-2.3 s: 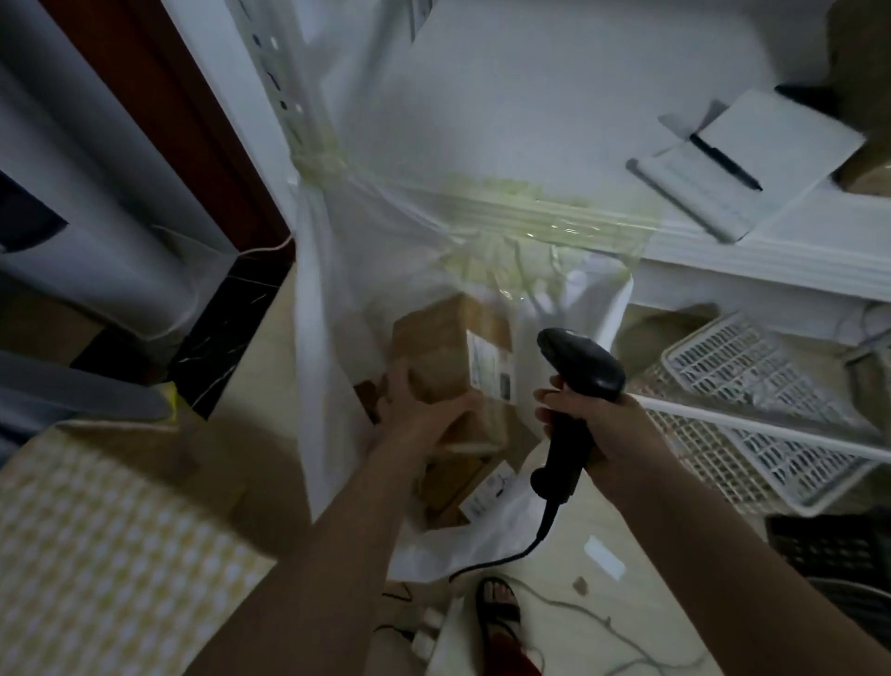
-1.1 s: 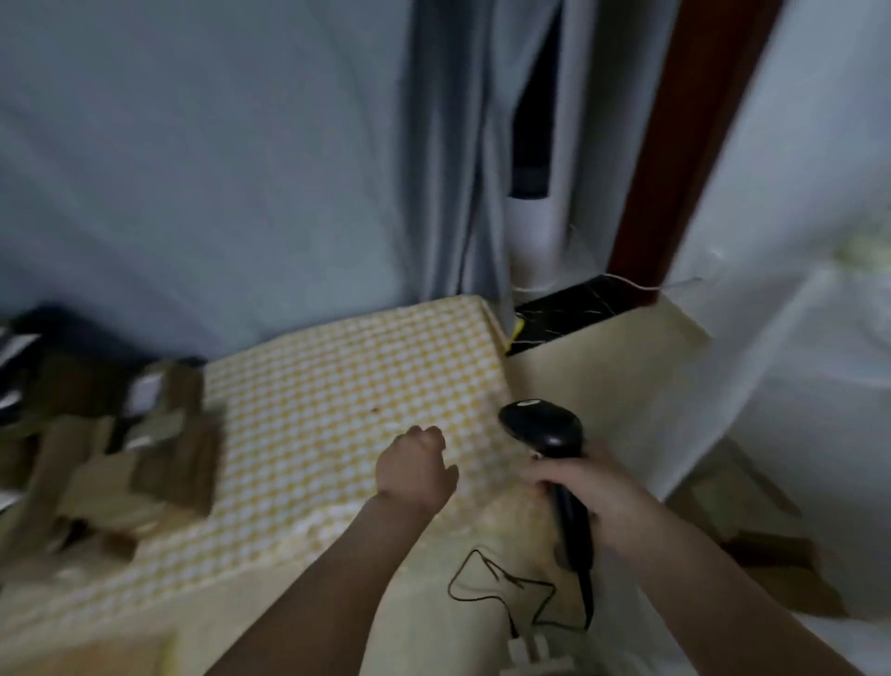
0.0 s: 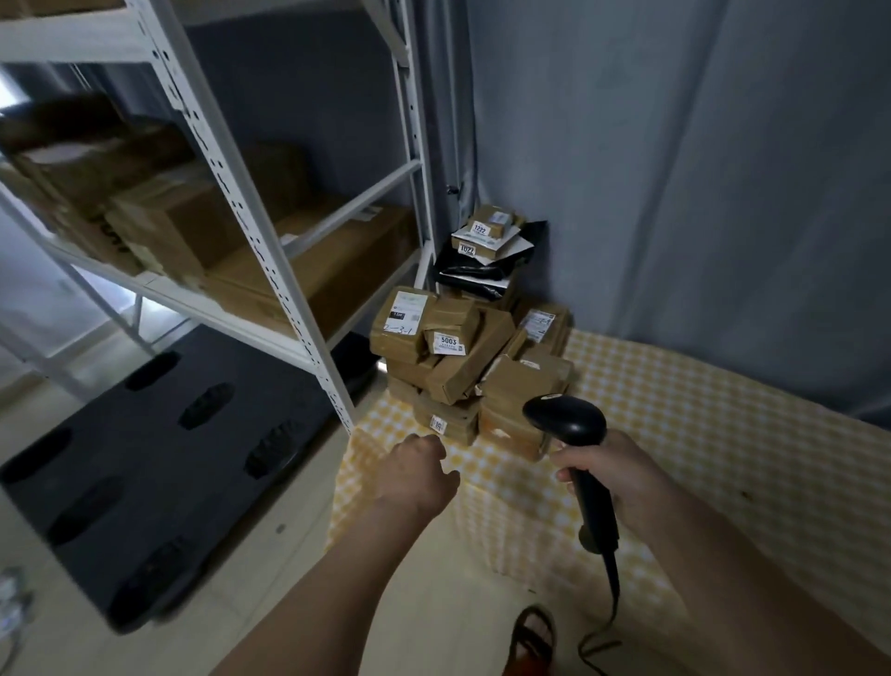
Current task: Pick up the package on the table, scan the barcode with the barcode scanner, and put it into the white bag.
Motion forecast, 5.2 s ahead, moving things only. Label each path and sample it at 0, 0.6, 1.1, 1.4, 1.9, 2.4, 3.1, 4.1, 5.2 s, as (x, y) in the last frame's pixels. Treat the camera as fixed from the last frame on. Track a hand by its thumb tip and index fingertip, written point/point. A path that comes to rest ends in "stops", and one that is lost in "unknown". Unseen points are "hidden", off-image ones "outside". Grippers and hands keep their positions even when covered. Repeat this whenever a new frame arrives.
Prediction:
black barcode scanner: (583, 463) (602, 374) (588, 382) (590, 363) (573, 317) (569, 277) (520, 207) (502, 229) outside
small cardboard box with long white label: (519, 387) (519, 387) (511, 384) (536, 361) (533, 324) (527, 263) (483, 175) (486, 172) outside
left hand: (458, 465)/(444, 446) (513, 402)/(507, 360) (513, 405)/(540, 365) (542, 357)/(540, 345) (524, 299)/(523, 324) (518, 267)/(521, 256) (482, 217)/(479, 212) (483, 212)/(484, 200) outside
right hand: (550, 463)/(551, 454) (576, 373)/(579, 372) (565, 379)/(569, 387) (571, 358)/(577, 357) (552, 305)/(566, 307) (548, 265)/(566, 266) (501, 204)/(508, 197) (482, 229)/(489, 223) outside

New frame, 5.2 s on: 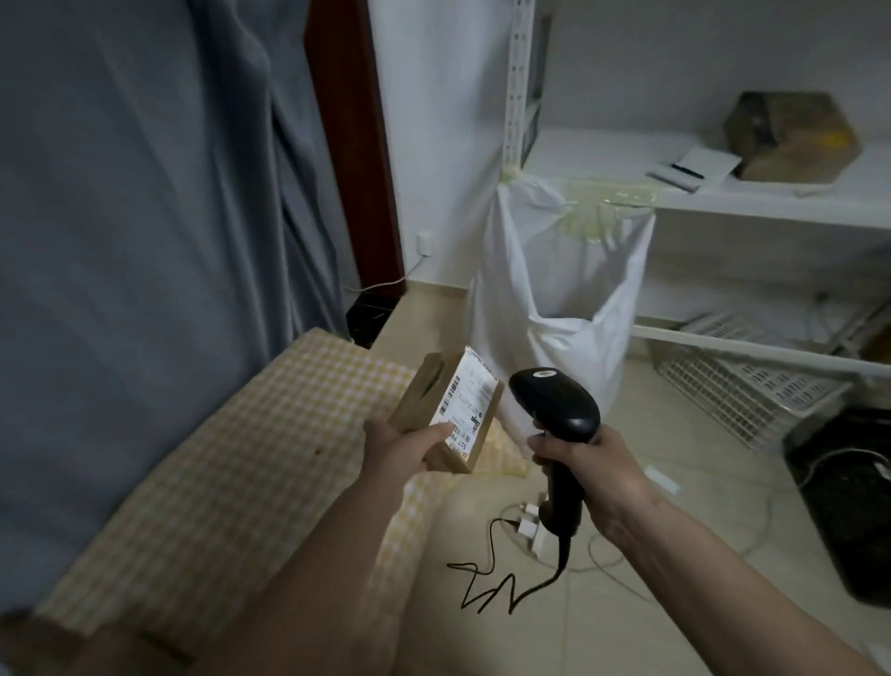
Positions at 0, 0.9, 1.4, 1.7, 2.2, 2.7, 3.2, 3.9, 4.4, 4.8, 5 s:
black barcode scanner: (561, 443) (616, 281) (605, 248) (615, 234) (606, 248) (586, 243) (527, 251) (323, 544) (205, 647) (161, 609) (160, 618)
small cardboard box with long white label: (448, 408) (512, 244) (529, 214) (572, 222) (533, 250) (532, 252) hidden hidden hidden hidden hidden
left hand: (451, 436)/(429, 426) (525, 263)/(479, 270) (536, 240)/(499, 236) (578, 238)/(541, 249) (545, 273)/(505, 263) (546, 272)/(544, 274) (481, 292)/(475, 298) outside outside outside outside
right hand: (526, 445)/(533, 440) (592, 284)/(599, 275) (586, 250)/(593, 243) (602, 236)/(601, 231) (594, 251)/(594, 247) (574, 249)/(576, 245) (516, 261)/(520, 258) (311, 590)/(307, 579) outside (142, 651)/(135, 644) (136, 664)/(139, 654)

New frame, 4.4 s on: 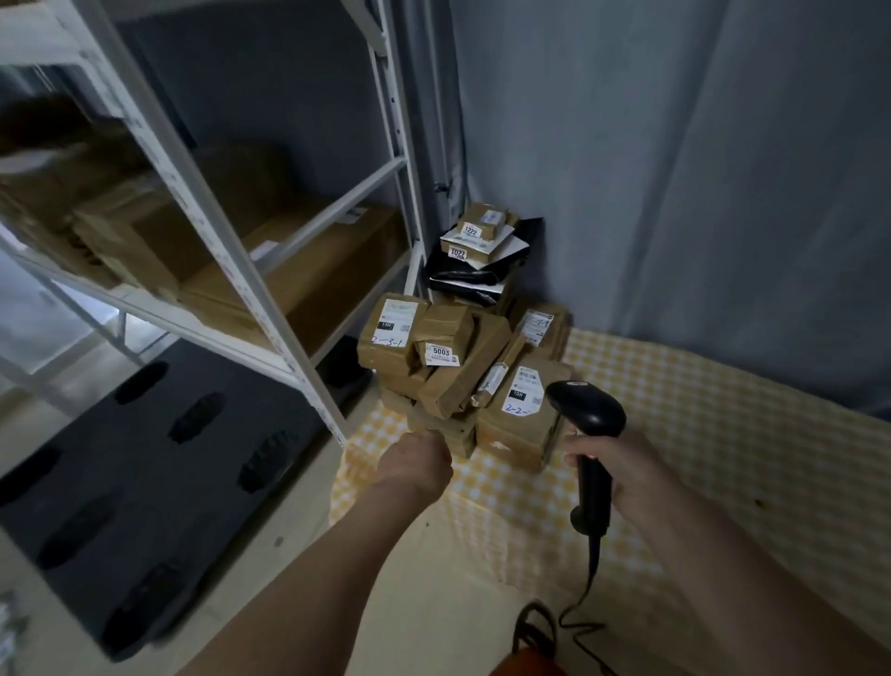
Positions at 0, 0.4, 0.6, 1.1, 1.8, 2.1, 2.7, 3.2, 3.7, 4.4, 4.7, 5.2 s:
black barcode scanner: (592, 449) (601, 405) (590, 406) (564, 419) (605, 460) (607, 446) (591, 441) (587, 428) (592, 447) (633, 472) (690, 448) (746, 475)
cardboard box marked 2-2: (525, 404) (525, 404) (525, 404) (527, 402) (562, 431) (566, 439) (563, 448) (563, 446) (565, 445) (586, 435) (625, 408) (659, 419)
left hand: (437, 459)/(442, 456) (505, 405)/(494, 396) (512, 417)/(495, 406) (499, 427)/(482, 422) (531, 443)/(526, 440) (567, 429)/(583, 405) (591, 412)/(584, 397) (591, 413)/(585, 400) (591, 410)/(583, 400) (597, 400)/(582, 395) (633, 377)/(615, 365) (660, 385)/(642, 379)
right hand: (560, 452)/(565, 443) (574, 403)/(578, 397) (563, 401)/(568, 400) (546, 413)/(553, 417) (586, 450)/(599, 452) (589, 443)/(598, 435) (574, 437)/(574, 430) (572, 422)/(571, 420) (575, 446)/(581, 436) (612, 458)/(621, 457) (664, 432)/(678, 428) (713, 456)/(726, 444)

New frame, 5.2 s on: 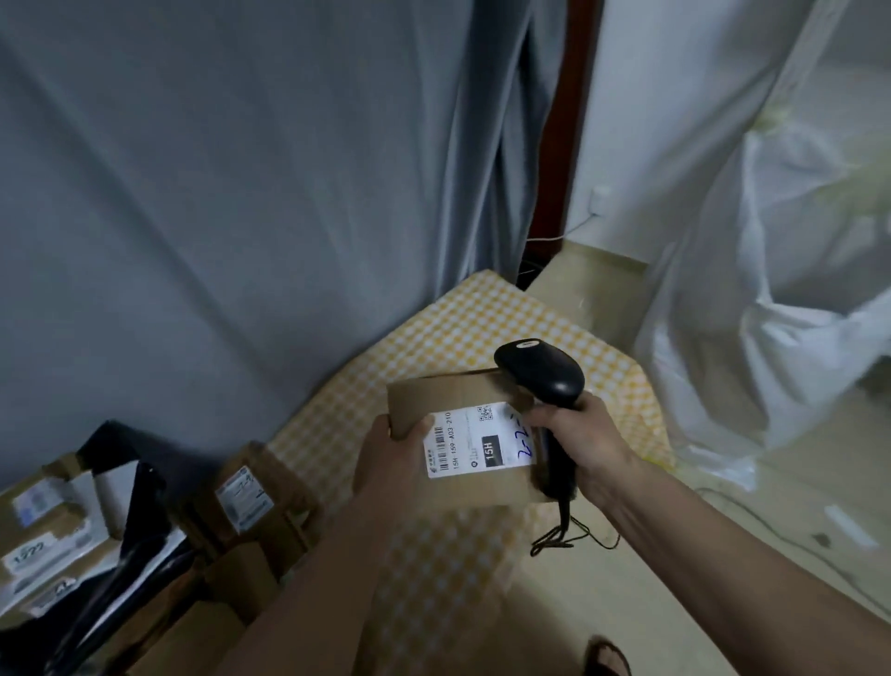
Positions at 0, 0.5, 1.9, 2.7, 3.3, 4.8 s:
black barcode scanner: (553, 408) (865, 401) outside outside (823, 202) (790, 597)
cardboard box marked 2-2: (466, 439) (725, 396) outside (852, 220) (808, 223) hidden
left hand: (428, 418)/(412, 429) (651, 337)/(618, 354) (889, 150)/(836, 151) (818, 226)/(786, 237) (770, 228)/(742, 231) outside
right hand: (528, 421)/(523, 406) (820, 400)/(828, 381) outside outside/(890, 193) (808, 203)/(804, 204) (812, 668)/(781, 652)

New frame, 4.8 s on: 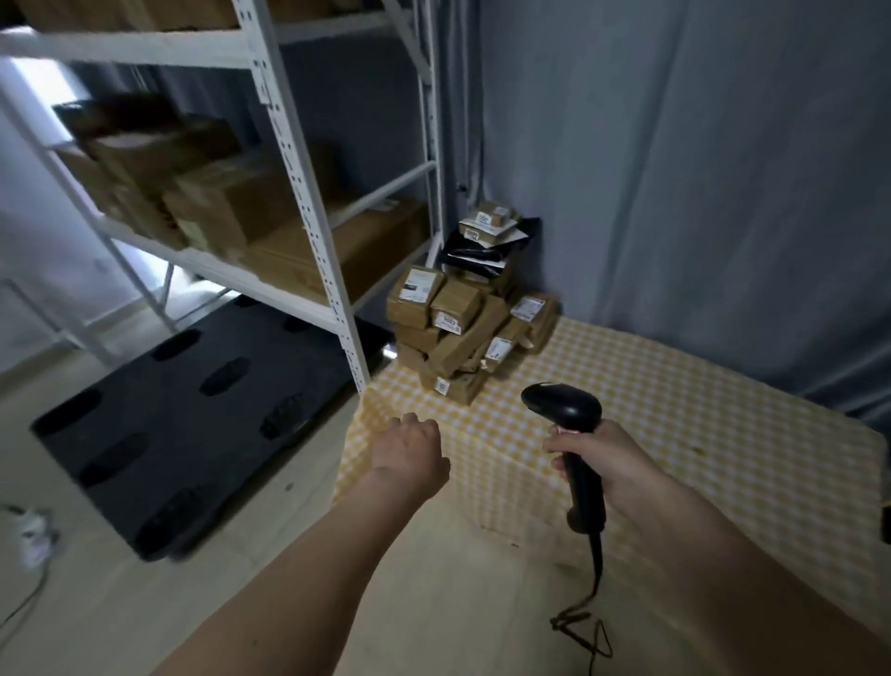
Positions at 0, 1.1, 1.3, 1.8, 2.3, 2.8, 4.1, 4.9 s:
black barcode scanner: (576, 446) (486, 289) (472, 284) (448, 280) (451, 286) (449, 228) (516, 228) (697, 414)
cardboard box marked 2-3-1: (416, 294) (416, 294) (416, 294) (419, 294) (420, 290) (422, 246) (495, 228) (700, 377)
left hand: (449, 453)/(430, 433) (427, 314)/(412, 297) (419, 303)/(405, 286) (420, 278)/(402, 301) (413, 277)/(409, 293) (411, 253)/(408, 251) (479, 212)/(475, 229) (668, 359)/(673, 340)
right hand: (541, 449)/(544, 439) (467, 293)/(469, 289) (455, 286)/(457, 283) (434, 282)/(438, 279) (435, 282)/(446, 285) (433, 229)/(436, 229) (498, 226)/(507, 224) (685, 388)/(700, 396)

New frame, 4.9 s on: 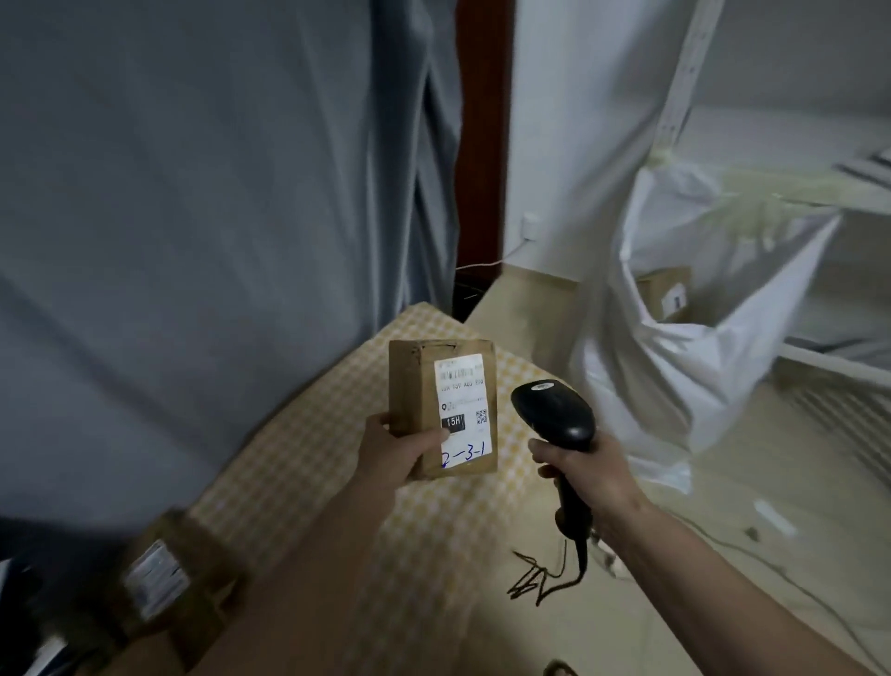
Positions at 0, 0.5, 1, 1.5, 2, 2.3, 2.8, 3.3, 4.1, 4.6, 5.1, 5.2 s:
black barcode scanner: (567, 449) (758, 387) (787, 314) (790, 284) (808, 276) (791, 275) (700, 269) (554, 407) (372, 593) (259, 491) (227, 514) (221, 525)
cardboard box marked 2-3-1: (444, 408) (602, 355) (648, 288) (666, 263) (693, 295) (698, 316) (698, 316) hidden hidden hidden hidden hidden
left hand: (449, 438)/(409, 418) (623, 370)/(582, 352) (678, 287)/(621, 283) (692, 255)/(643, 249) (731, 283)/(678, 267) (715, 291)/(691, 294) (628, 296)/(603, 292) (482, 533)/(444, 541) outside (226, 602)/(186, 626) (169, 586)/(142, 590) (169, 588)/(143, 595)
right hand: (526, 445)/(537, 434) (729, 393)/(729, 384) (758, 316)/(762, 309) (771, 287)/(774, 280) (791, 279)/(790, 275) (777, 279)/(775, 275) (687, 278)/(693, 273) (552, 431)/(541, 429) (364, 639)/(348, 631) (250, 516)/(241, 514) (207, 536)/(211, 529) (203, 545)/(208, 541)

